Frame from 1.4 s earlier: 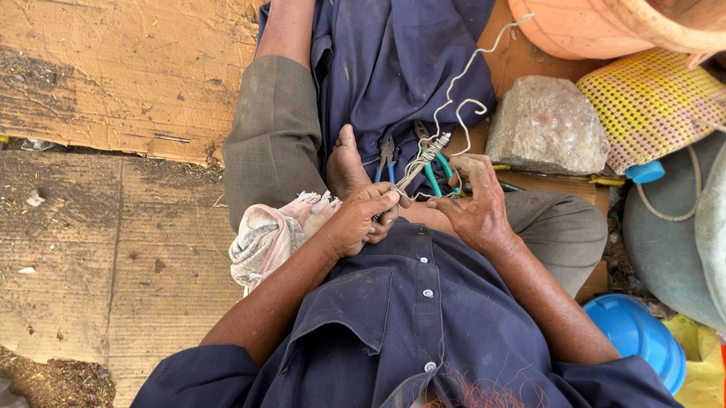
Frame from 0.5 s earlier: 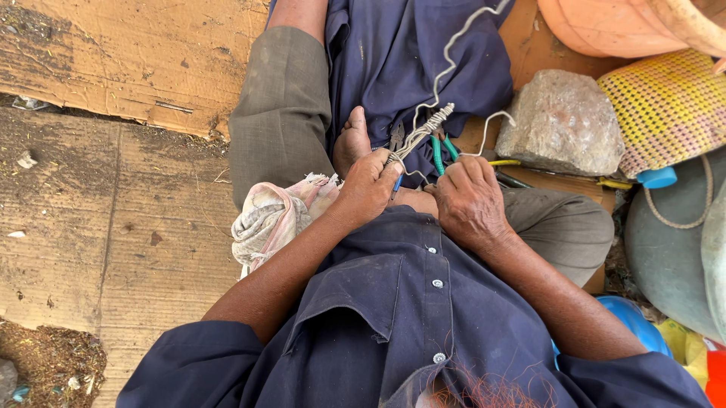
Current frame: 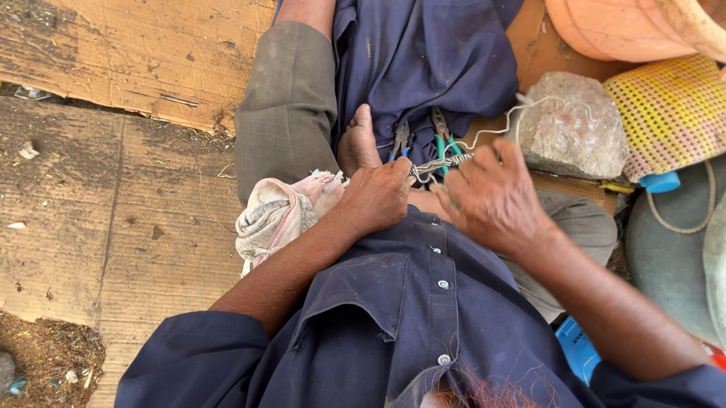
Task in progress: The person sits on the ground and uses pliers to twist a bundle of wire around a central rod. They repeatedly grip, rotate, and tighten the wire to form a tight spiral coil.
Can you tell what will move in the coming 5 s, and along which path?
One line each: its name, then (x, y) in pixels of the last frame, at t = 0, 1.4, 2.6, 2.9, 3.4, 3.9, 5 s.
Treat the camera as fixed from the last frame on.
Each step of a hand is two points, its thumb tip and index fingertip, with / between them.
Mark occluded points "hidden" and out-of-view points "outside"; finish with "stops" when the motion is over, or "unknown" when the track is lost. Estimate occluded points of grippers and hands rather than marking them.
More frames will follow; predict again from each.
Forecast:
coiled wire bundle: (433, 167) (430, 115) (506, 164) (492, 215) (471, 145) (487, 121) (342, 40)
left hand: (410, 180)/(400, 175) (406, 150)/(415, 160) (462, 181)/(451, 180) (449, 217)/(435, 210) (439, 153)/(410, 174) (404, 98)/(432, 163) (335, 57)/(360, 85)
right hand: (435, 191)/(461, 190) (424, 161)/(430, 146) (528, 163)/(522, 185) (540, 193)/(556, 199) (494, 201)/(501, 214) (498, 189)/(503, 196) (452, 183)/(464, 171)

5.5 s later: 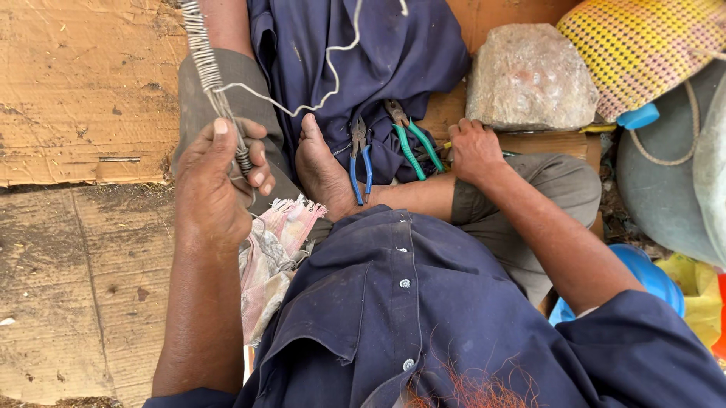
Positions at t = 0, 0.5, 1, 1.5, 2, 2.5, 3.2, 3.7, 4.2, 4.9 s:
coiled wire bundle: (212, 85) (256, 98) (287, 93) (310, 100) (360, 123) (373, 142) (382, 158) (380, 158) (383, 153) (234, 50)
yellow-handled pliers: (449, 147) (443, 156) (423, 195) (391, 186) (423, 206) (420, 210) (415, 215) (407, 217) (417, 215) (423, 145)
left hand: (216, 118)/(253, 132) (256, 138)/(291, 149) (294, 158)/(312, 144) (325, 167)/(327, 153) (358, 168)/(348, 143) (362, 173)/(354, 154) (361, 171)/(359, 160) (365, 168)/(365, 157) (382, 175)/(380, 161) (288, 113)/(290, 103)
right hand: (456, 151)/(455, 136) (456, 156)/(465, 149) (449, 181)/(425, 183) (400, 194)/(393, 198) (388, 233)/(395, 219) (388, 237)/(392, 227) (387, 241)/(391, 241) (378, 248)/(391, 249) (397, 242)/(400, 247) (403, 176)/(420, 150)

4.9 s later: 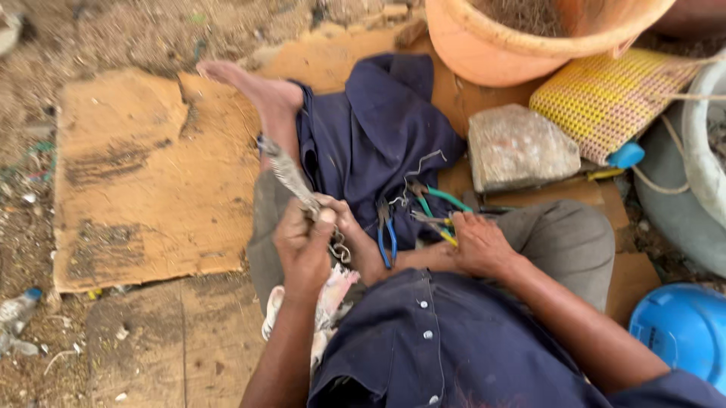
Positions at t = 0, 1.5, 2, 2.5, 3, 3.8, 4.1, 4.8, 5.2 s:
coiled wire bundle: (297, 187) (318, 225) (318, 226) (368, 222) (373, 218) (370, 208) (365, 213) (321, 213) (289, 220)
yellow-handled pliers: (445, 229) (463, 263) stops
left hand: (330, 218)/(332, 212) (325, 262)/(340, 255) (347, 253)/(346, 242) (387, 253)/(383, 247) (383, 251)/(385, 240) (366, 240)/(377, 242) (357, 245)/(367, 246) (321, 242)/(336, 240) (295, 247)/(312, 246)
right hand: (441, 258)/(453, 234) (426, 182)/(421, 158) (384, 275)/(365, 238) (384, 261)/(386, 258) (386, 260)/(393, 266) (394, 255)/(400, 253) (388, 258)/(392, 260) (445, 238)/(448, 234) (476, 247)/(480, 239)

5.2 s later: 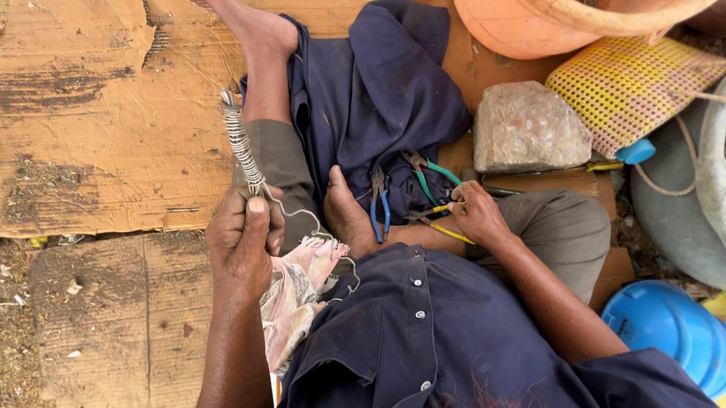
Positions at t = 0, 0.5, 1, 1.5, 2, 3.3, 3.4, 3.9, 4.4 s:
coiled wire bundle: (247, 164) (240, 160) (244, 166) (263, 162) (283, 159) (364, 170) (366, 170) (372, 170) (387, 187)
yellow-handled pliers: (434, 220) (428, 219) (443, 228) (452, 240) (454, 240) (389, 241) (390, 239) (395, 238) (403, 252)
left hand: (256, 198)/(277, 197) (251, 195)/(270, 195) (254, 197)/(274, 196) (268, 195)/(291, 192) (281, 194)/(303, 188) (340, 200)/(359, 218) (343, 201)/(360, 219) (350, 200)/(367, 220) (355, 217)/(370, 223)
right hand: (452, 203)/(457, 195) (431, 243)/(435, 209) (443, 242)/(442, 214) (458, 261)/(439, 249) (461, 266)/(458, 250) (417, 247)/(423, 221) (418, 247)/(421, 219) (418, 242)/(424, 221) (432, 256)/(430, 243)

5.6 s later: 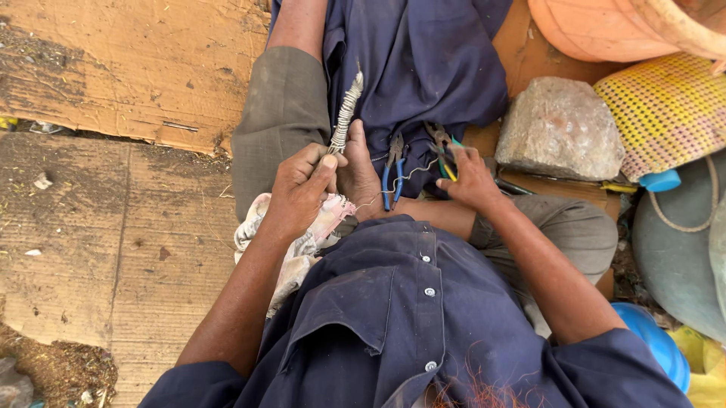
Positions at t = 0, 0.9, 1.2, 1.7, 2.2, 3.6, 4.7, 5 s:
coiled wire bundle: (343, 127) (373, 126) (381, 144) (396, 153) (388, 153) (382, 147) (378, 151) (373, 153)
yellow-handled pliers: (445, 162) (404, 184) stops
green-handled pliers: (449, 145) (449, 145) (449, 145) (449, 150) (465, 145) (442, 208) (459, 164) (472, 156)
left hand: (333, 156)/(343, 165) (361, 161)/(370, 170) (372, 171)/(386, 168) (382, 176)/(400, 181) (370, 167)/(400, 177) (371, 169)/(380, 166) (364, 169)/(378, 165) (364, 173)/(374, 169)
right hand: (442, 179)/(452, 144) (633, 29)/(656, 34) (477, 154)/(483, 145) (444, 159)/(455, 161) (466, 175)/(467, 161) (438, 247)/(442, 230) (456, 192)/(471, 182) (462, 177)/(482, 161)

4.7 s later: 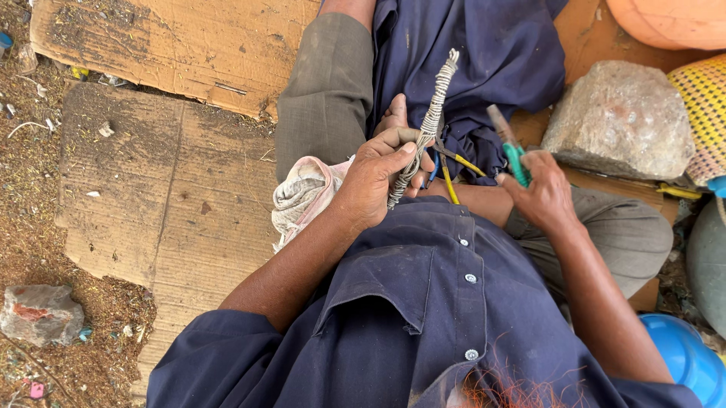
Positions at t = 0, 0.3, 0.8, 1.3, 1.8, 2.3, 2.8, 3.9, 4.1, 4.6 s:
coiled wire bundle: (429, 127) (423, 129) (414, 129) (423, 135) (431, 135) (449, 133) (454, 136) (475, 138) (474, 130) (471, 122)
yellow-handled pliers: (449, 164) (449, 164) (449, 164) (498, 175) (499, 191) (461, 195) (463, 197) (471, 201) (473, 199) (477, 195)
left hand: (412, 144)/(427, 141) (411, 148)/(422, 145) (406, 153)/(413, 149) (413, 158)/(427, 149) (419, 161)/(427, 149) (425, 166)/(429, 145) (425, 167)/(429, 148) (437, 159)/(445, 144) (442, 157)/(447, 142) (436, 147)/(438, 139)
right hand: (501, 180)/(519, 171) (507, 165)/(532, 151) (444, 197)/(463, 184) (520, 180)/(493, 185) (490, 217)/(466, 208) (460, 221)/(448, 219) (477, 212)/(439, 217) (468, 225)/(467, 238) (472, 214)/(461, 230) (475, 190)/(480, 215)

